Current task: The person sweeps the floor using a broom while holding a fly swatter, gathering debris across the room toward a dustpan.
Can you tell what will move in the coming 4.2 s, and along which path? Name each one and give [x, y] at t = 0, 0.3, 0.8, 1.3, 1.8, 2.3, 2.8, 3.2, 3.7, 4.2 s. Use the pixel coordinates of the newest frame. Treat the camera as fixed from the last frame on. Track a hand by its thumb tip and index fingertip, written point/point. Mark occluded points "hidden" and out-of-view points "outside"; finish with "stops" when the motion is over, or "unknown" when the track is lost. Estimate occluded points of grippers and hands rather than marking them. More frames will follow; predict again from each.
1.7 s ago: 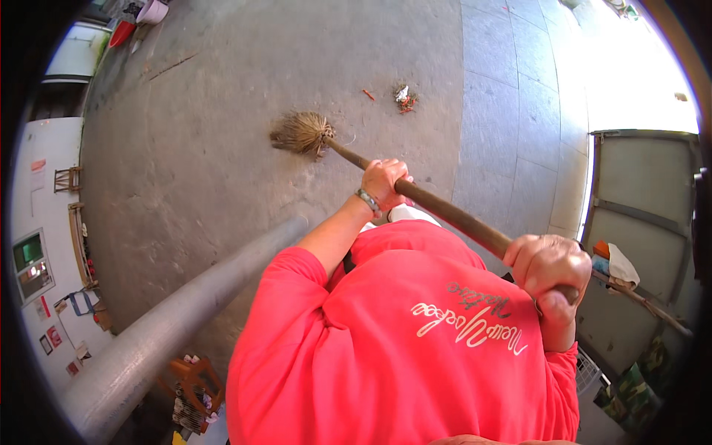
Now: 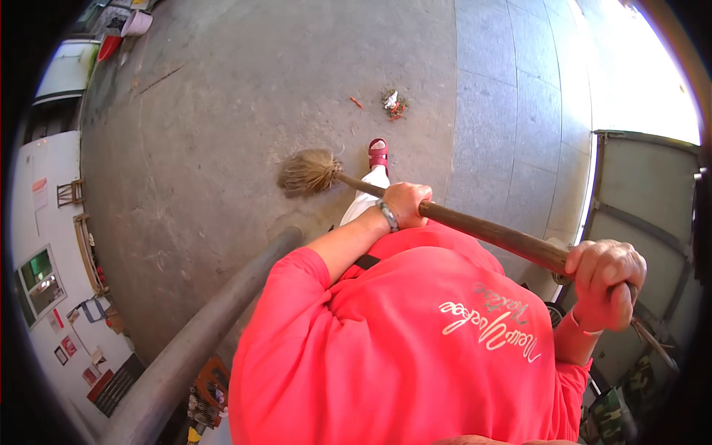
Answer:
straw broom with wooden handle: [436, 212] [448, 184] [351, 123] [268, 16] outside outside outside outside hidden hidden
left hand: [430, 205]/[424, 203] [471, 195]/[472, 186] [399, 129]/[393, 120] [361, 36]/[362, 32] [287, 18]/[288, 15] [265, 134]/[266, 140] [226, 41]/[229, 47] [219, 11]/[223, 14] [227, 13]/[227, 20] outside
right hand: [620, 296]/[604, 290] [612, 382]/[618, 352] [641, 154]/[611, 105] unknown

